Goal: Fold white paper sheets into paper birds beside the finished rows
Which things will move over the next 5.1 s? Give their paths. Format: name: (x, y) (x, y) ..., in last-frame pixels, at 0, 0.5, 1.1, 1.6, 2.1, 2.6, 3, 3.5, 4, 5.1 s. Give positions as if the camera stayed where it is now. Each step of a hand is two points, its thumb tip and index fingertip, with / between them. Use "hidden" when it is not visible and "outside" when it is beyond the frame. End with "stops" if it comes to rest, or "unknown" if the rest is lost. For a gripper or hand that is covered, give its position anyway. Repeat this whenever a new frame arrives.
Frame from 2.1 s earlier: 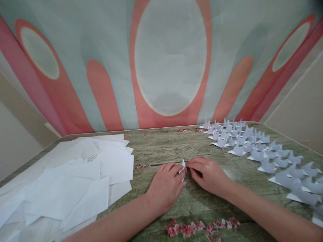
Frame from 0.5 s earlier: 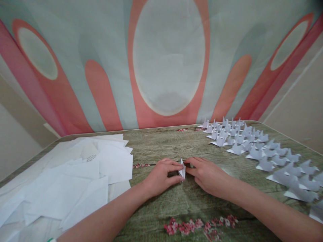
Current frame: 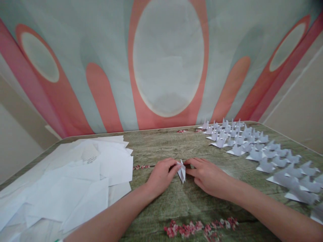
left hand: (181, 167)/(183, 170) (181, 169)/(182, 170) (180, 171)/(179, 162) (179, 173)/(180, 163) (178, 169)/(181, 163) (182, 174)/(184, 169) (180, 172)/(183, 169) (180, 171)/(184, 169) (179, 170)/(183, 169) (180, 172)/(180, 173)
right hand: (196, 176)/(184, 174) (185, 173)/(183, 177) (186, 171)/(182, 173) (186, 172)/(182, 173) (186, 171)/(183, 172) (184, 171)/(182, 173) (183, 172)/(181, 172) stops

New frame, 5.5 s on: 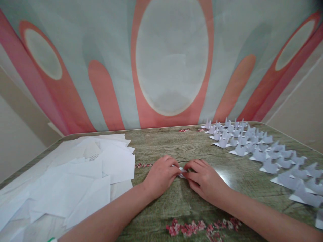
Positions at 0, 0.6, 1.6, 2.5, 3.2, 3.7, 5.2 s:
left hand: (180, 174)/(182, 175) (178, 187)/(180, 178) (179, 180)/(176, 167) (180, 170)/(178, 172) (180, 169)/(177, 174) (184, 172)/(182, 173) (183, 175)/(181, 183)
right hand: (188, 177)/(183, 178) (188, 179)/(185, 181) (185, 175)/(184, 172) (185, 171)/(183, 174) (183, 174)/(183, 177) (183, 173)/(185, 179) (187, 169)/(183, 166)

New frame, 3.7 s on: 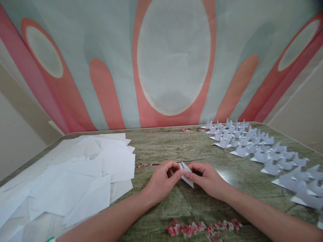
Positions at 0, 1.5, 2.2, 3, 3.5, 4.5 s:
white folded paper bird: (186, 175) (182, 179) (183, 179) (181, 174) (181, 173) (179, 171)
left hand: (184, 172)/(182, 173) (184, 175)/(181, 183) (185, 175)/(186, 181) (185, 171)/(188, 176) (185, 171)/(188, 172) (185, 166)/(186, 169)
right hand: (184, 173)/(186, 179) (187, 169)/(183, 166) (190, 169)/(187, 169) (189, 171)/(188, 173) (189, 171)/(188, 175) (188, 172)/(186, 172)

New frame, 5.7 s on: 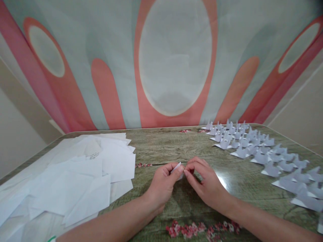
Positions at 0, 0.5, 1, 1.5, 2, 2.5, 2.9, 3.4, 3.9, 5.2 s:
white folded paper bird: (179, 171) (178, 173) (182, 169) (182, 170) (184, 168) (184, 167) (186, 165) (187, 167) (184, 172) (184, 171)
left hand: (184, 167)/(187, 173) (183, 166)/(186, 170) (184, 168)/(184, 168) (184, 167)/(184, 169) (184, 167)/(185, 167) (188, 172)/(187, 174) (189, 174)/(185, 180) (180, 174)/(183, 171) (182, 178)/(185, 178) (183, 174)/(184, 174)
right hand: (187, 172)/(187, 176) (185, 172)/(184, 175) (191, 165)/(190, 171) (191, 166)/(190, 169) (187, 169)/(187, 176) (188, 169)/(187, 177) (189, 166)/(189, 173) (190, 165)/(191, 172) (186, 172)/(190, 170) (189, 172)/(187, 176)

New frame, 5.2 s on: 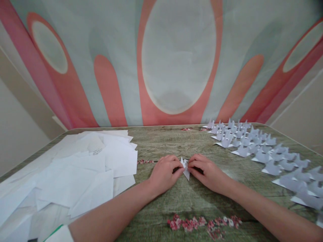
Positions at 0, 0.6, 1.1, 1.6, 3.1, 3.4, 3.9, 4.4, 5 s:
left hand: (184, 170)/(185, 171) (184, 168)/(183, 169) (184, 166)/(181, 168) (184, 167)/(183, 165) (186, 177)/(188, 168) stops
right hand: (190, 169)/(188, 172) (189, 166)/(190, 171) (189, 166)/(190, 170) (189, 166)/(190, 170) (194, 175)/(188, 172) (195, 175)/(189, 174) (195, 175)/(187, 171) (197, 177)/(190, 173) (198, 174)/(191, 173)

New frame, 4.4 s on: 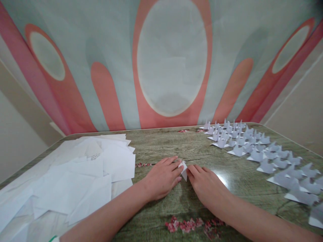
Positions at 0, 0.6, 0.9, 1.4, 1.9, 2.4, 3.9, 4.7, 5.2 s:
white folded paper bird: (184, 170) (183, 170) (182, 170) (181, 167) (179, 169) (180, 164) (183, 170) (179, 169) (179, 168)
left hand: (182, 179)/(186, 168) (182, 180)/(185, 171) (181, 178)/(184, 172) (178, 172)/(180, 164) (179, 172)/(178, 172) (177, 168)/(179, 168) (179, 171)/(180, 169) (177, 175)/(178, 175) (179, 174)/(179, 177)
right hand: (194, 179)/(187, 175) (195, 176)/(188, 175) (190, 169)/(190, 167) (184, 168)/(187, 166) (182, 170)/(183, 168) (182, 167)/(181, 170) (187, 170)/(184, 172) (186, 174)/(183, 177) (185, 173)/(183, 177)

